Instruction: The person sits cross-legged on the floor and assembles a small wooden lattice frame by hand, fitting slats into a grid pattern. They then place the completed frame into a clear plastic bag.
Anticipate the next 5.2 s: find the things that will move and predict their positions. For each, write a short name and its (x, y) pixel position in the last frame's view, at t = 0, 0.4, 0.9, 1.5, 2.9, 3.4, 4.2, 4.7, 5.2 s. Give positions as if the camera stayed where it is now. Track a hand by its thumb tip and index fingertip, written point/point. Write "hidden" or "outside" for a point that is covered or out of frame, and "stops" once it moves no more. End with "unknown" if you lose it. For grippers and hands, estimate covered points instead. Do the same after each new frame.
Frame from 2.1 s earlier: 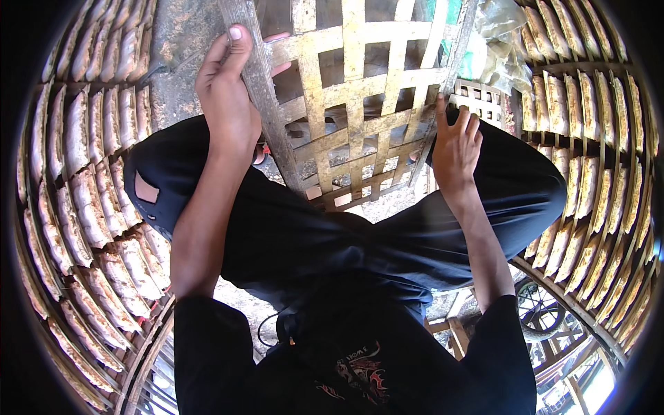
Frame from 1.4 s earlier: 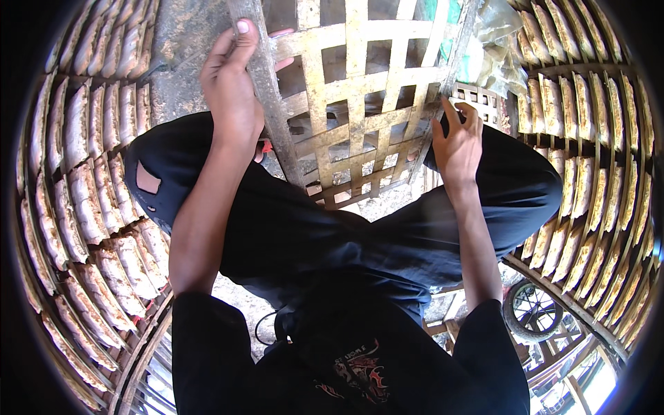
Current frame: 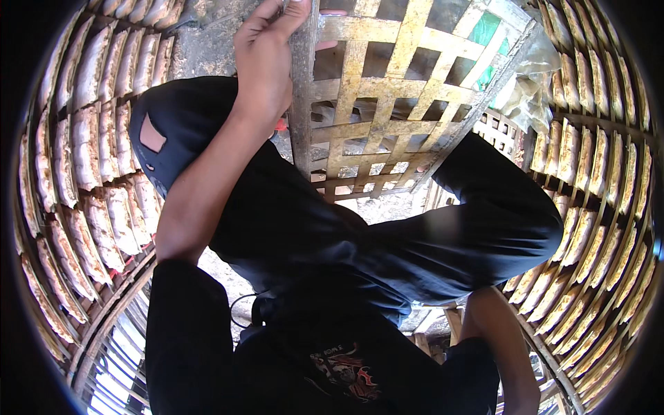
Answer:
woven bamboo lattice frame: (386, 91) (384, 86) (382, 85) (391, 79) (395, 78) (395, 79) (397, 88) (390, 75) (357, 77)
right hand: (580, 247)/(587, 226) (527, 191)/(528, 171) (519, 196)/(524, 175) (573, 266)/(583, 236) (466, 132)/(477, 128) (462, 128)/(470, 122) (449, 137)/(452, 138) (436, 170)/(436, 172) (454, 122)/(477, 116)

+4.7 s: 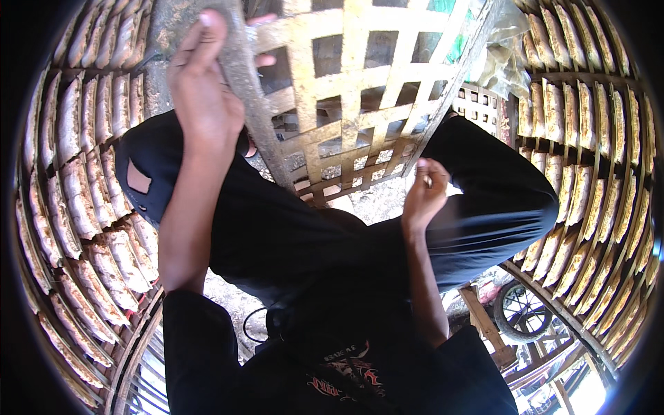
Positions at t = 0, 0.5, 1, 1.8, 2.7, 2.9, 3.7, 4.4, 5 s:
woven bamboo lattice frame: (353, 79) (321, 86) (316, 80) (321, 80) (321, 83) (317, 84) (315, 85) (316, 87) (310, 82)
left hand: (208, 13)/(233, 3) (115, 41)/(143, 16) (125, 41)/(150, 22) (148, 27)/(168, 14) (140, 36)/(161, 23) (141, 35)/(161, 21) (137, 40)/(159, 25) (138, 36)/(157, 21) (138, 41)/(157, 28)
right hand: (423, 161)/(423, 163) (432, 110)/(454, 100) (426, 97)/(436, 85) (425, 111)/(427, 103) (424, 130)/(435, 116) (417, 140)/(425, 114) (415, 156)/(422, 156) (413, 134)/(416, 126) (438, 142)/(441, 137)

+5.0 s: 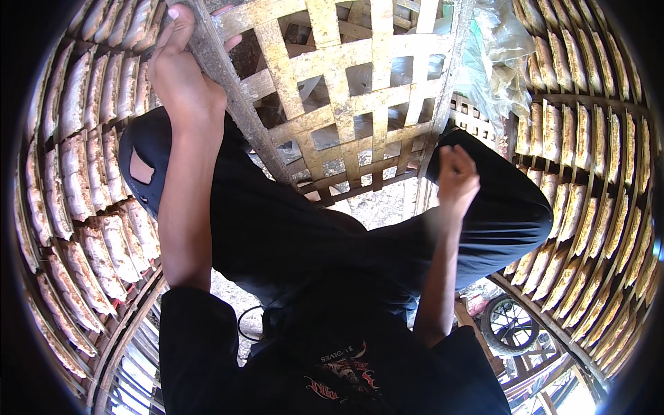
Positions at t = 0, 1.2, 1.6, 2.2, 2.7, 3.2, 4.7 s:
woven bamboo lattice frame: (337, 81) (326, 52) (329, 62) (334, 61) (325, 65) stops
left hand: (174, 12)/(192, 3) (165, 27)/(199, 18) (162, 30)/(184, 23) (168, 28)/(191, 21) (172, 25)/(194, 19) stops
right hand: (444, 153)/(448, 149) outside outside (438, 77)/(450, 62) (436, 79)/(445, 79) (456, 71)/(462, 74) (443, 88)/(437, 70)

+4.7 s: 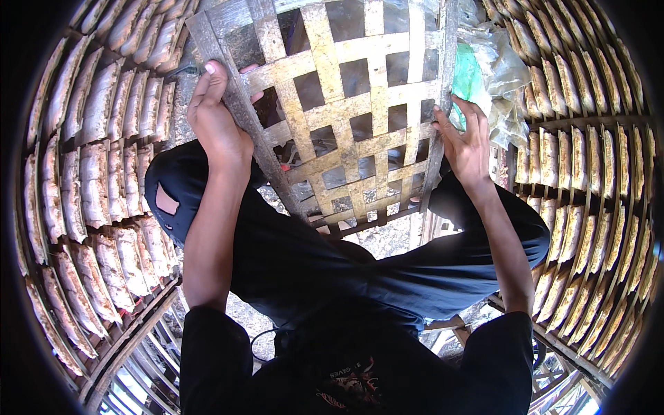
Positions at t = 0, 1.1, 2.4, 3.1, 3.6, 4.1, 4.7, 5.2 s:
woven bamboo lattice frame: (337, 110) (340, 112) (342, 132) stops
right hand: (442, 127)/(437, 111) (440, 127)/(436, 116) (418, 189)/(406, 194) (416, 199)/(410, 198) (409, 215)/(404, 215) (405, 208)/(404, 207) (416, 195)/(432, 195) (424, 182)/(433, 179)

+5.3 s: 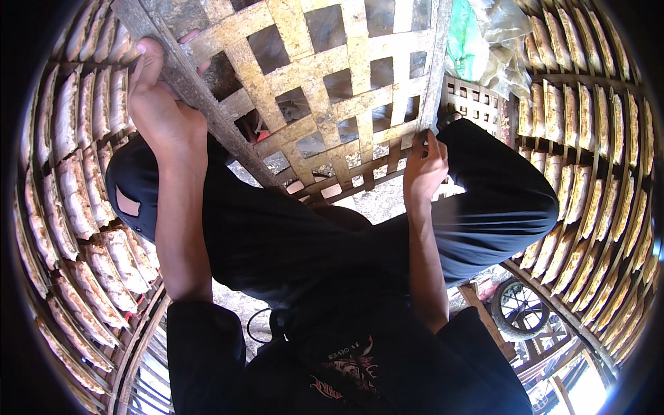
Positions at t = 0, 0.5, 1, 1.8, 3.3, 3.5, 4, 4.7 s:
left hand: (146, 41)/(166, 30) (142, 40)/(165, 29) (147, 38)/(170, 26) (146, 41)/(166, 27) (144, 40)/(164, 28) (142, 42)/(161, 30) (147, 38)/(173, 28) (127, 56)/(160, 38)
right hand: (417, 139)/(428, 131) (411, 181)/(418, 143) (443, 168)/(420, 141) (422, 183)/(426, 182) (408, 163)/(419, 160) (408, 162)/(419, 158) (406, 164)/(417, 157) (443, 163)/(444, 153)

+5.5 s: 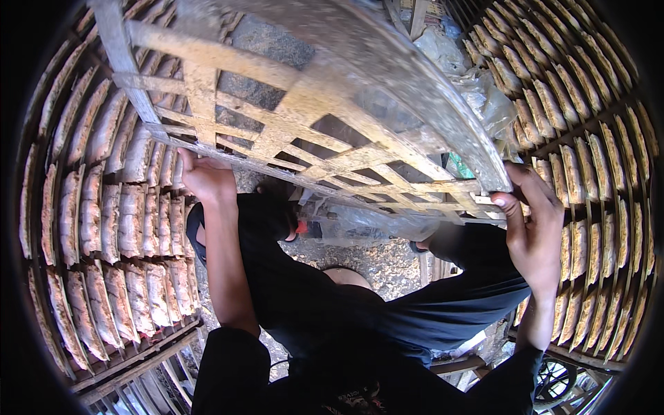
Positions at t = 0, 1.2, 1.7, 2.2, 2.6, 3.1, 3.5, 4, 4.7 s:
woven bamboo lattice frame: (327, 145) (370, 110) (373, 106) (370, 103) (372, 105) (368, 105) (366, 103) (376, 105) (373, 101)
left hand: (179, 147)/(192, 126) (264, 112)/(262, 98) (273, 98)/(272, 96) (275, 87)/(275, 89) (278, 92)/(278, 86) (280, 97)/(279, 94) (282, 98)/(282, 93) (284, 99)/(284, 93) (280, 85)/(283, 82)
right hand: (502, 195)/(503, 169) (513, 123)/(503, 102) (446, 119)/(462, 87) (342, 119)/(377, 67) (351, 163)/(352, 147) (372, 95)/(375, 80) (364, 94)/(375, 90) (330, 109)/(340, 89) (289, 89)/(289, 84)

